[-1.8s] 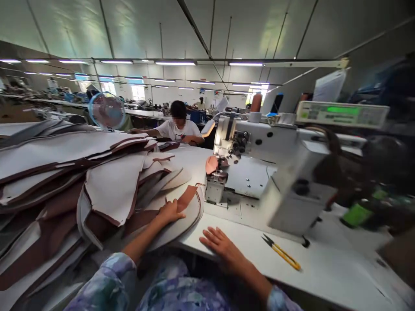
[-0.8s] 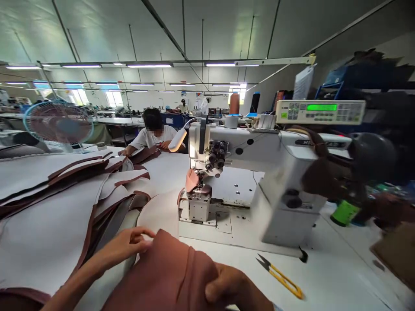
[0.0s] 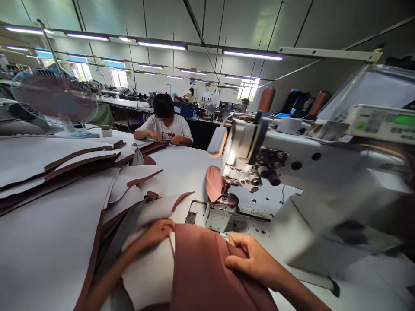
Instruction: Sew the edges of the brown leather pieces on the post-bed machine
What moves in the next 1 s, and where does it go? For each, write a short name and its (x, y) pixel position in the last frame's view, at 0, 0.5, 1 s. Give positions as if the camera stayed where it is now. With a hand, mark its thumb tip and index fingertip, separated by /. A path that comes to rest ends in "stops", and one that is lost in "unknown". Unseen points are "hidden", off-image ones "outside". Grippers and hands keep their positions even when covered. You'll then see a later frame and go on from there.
brown leather piece with white backing: (206, 275) (181, 296) (211, 255)
left hand: (186, 233)/(185, 235) (199, 259)/(197, 252) (225, 219)/(215, 223)
right hand: (229, 265)/(236, 260) (209, 269)/(216, 271) (239, 242)/(223, 223)

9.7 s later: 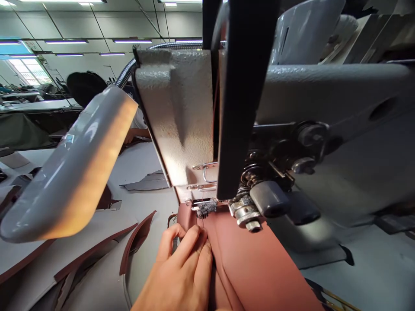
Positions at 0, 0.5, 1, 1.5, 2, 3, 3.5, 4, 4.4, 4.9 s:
brown leather piece with white backing: (243, 263) (243, 261) (231, 255) (229, 255) (219, 249) (214, 249) (211, 247) (210, 250) (216, 250) (218, 249)
left hand: (211, 272)/(214, 257) (241, 302)/(214, 246) (228, 297)/(215, 242) (225, 297)/(215, 237) (213, 272)/(211, 232) (202, 257)/(205, 232) (184, 270)/(203, 243) (192, 243)/(204, 237) (197, 252)/(203, 242) (198, 247)/(205, 235)

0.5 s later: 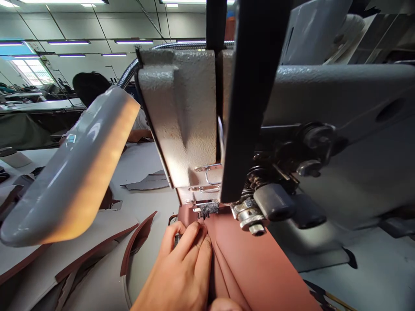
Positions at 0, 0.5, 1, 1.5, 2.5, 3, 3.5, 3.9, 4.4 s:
brown leather piece with white backing: (245, 263) (233, 257) (231, 257) (221, 251) (216, 251) (213, 249) (212, 252) (217, 252) (219, 251)
left hand: (243, 306)/(215, 248) (230, 300)/(217, 244) (227, 300)/(216, 239) (215, 274)/(212, 234) (204, 259)/(206, 233) (185, 272)/(204, 245) (193, 244)/(205, 238) (198, 253)/(204, 243) (200, 249)/(206, 236)

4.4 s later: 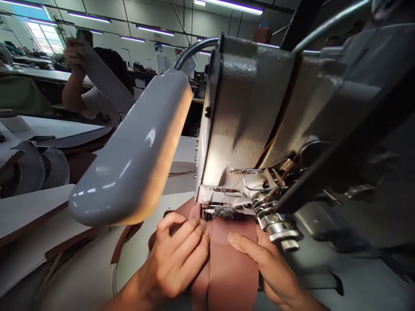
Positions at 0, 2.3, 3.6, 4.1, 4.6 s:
brown leather piece with white backing: (222, 255) (229, 249) (229, 239) (226, 237) (218, 229)
left hand: (205, 250)/(210, 238) (210, 249)/(212, 236) (198, 239)/(205, 230) (203, 241)/(209, 236) (205, 259)/(212, 242)
right hand: (229, 232)/(225, 211) (239, 245)/(236, 222) (234, 214)/(223, 211) (266, 226)/(251, 227) unknown

